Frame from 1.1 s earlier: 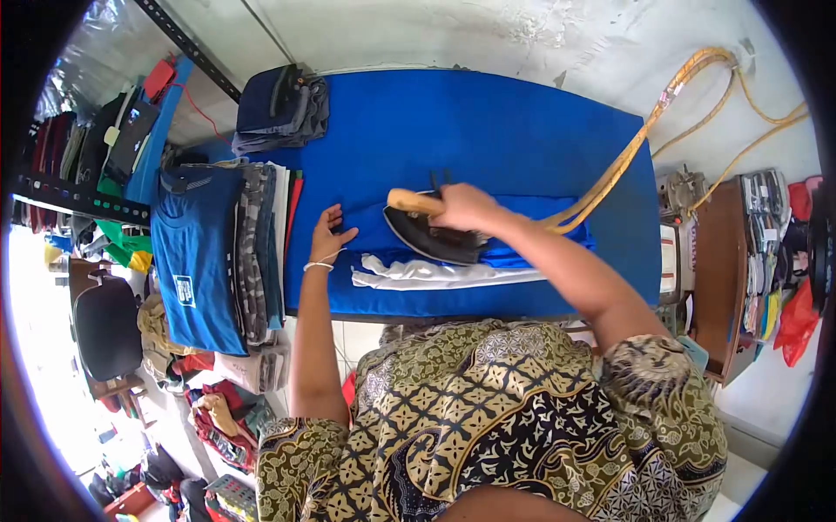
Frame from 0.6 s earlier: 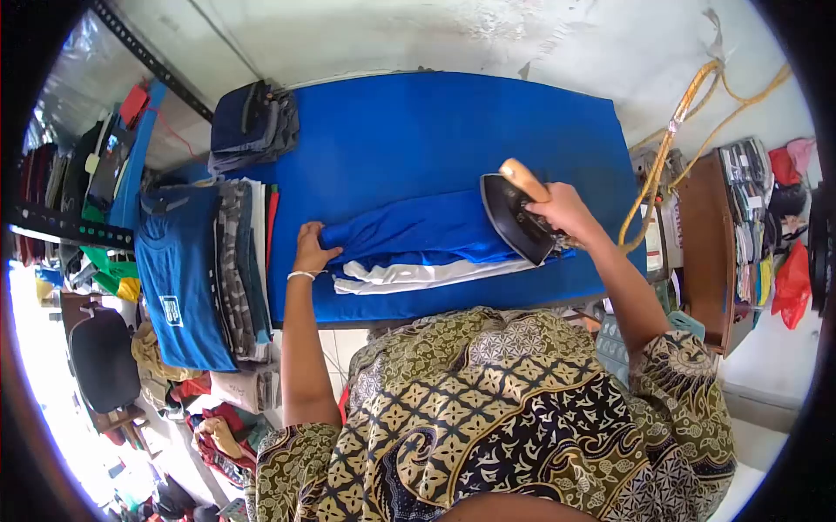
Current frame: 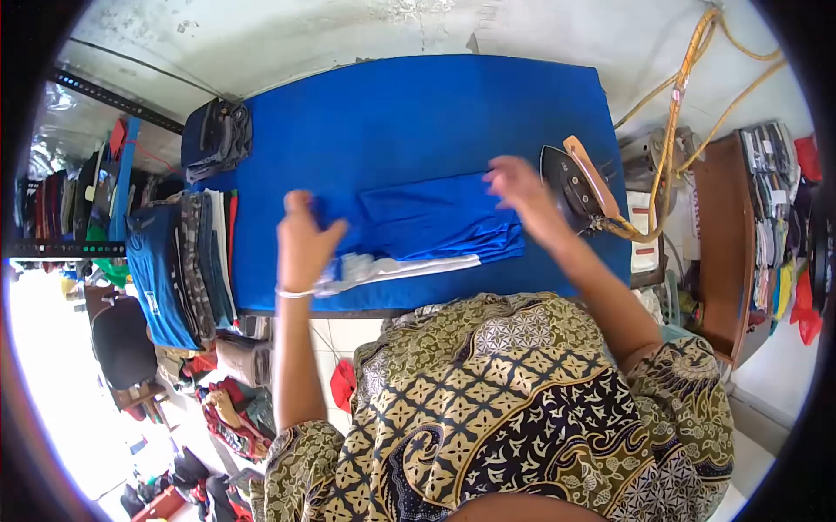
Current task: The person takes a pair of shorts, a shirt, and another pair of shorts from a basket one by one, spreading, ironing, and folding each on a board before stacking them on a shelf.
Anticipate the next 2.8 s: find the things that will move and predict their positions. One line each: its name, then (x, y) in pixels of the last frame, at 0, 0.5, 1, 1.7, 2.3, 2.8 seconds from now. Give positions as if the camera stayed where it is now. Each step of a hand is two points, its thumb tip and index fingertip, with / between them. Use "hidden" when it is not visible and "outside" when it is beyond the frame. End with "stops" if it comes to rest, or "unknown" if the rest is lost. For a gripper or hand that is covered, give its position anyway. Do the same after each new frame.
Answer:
black iron with wooden handle: (576, 187) (576, 187) (485, 210) (563, 184) stops
blue and white shorts: (418, 228) (455, 221) (435, 232) (450, 220) (107, 313) (121, 294)
left hand: (343, 221)/(317, 199) (431, 227)/(414, 199) (403, 267)/(394, 249) (403, 215)/(380, 210) (146, 322)/(146, 327) (155, 283)/(141, 282)
right hand: (499, 181)/(509, 158) (581, 183)/(606, 153) (492, 194)/(510, 185) (515, 215)/(542, 188) (131, 219)/(146, 200) (222, 241)/(228, 208)

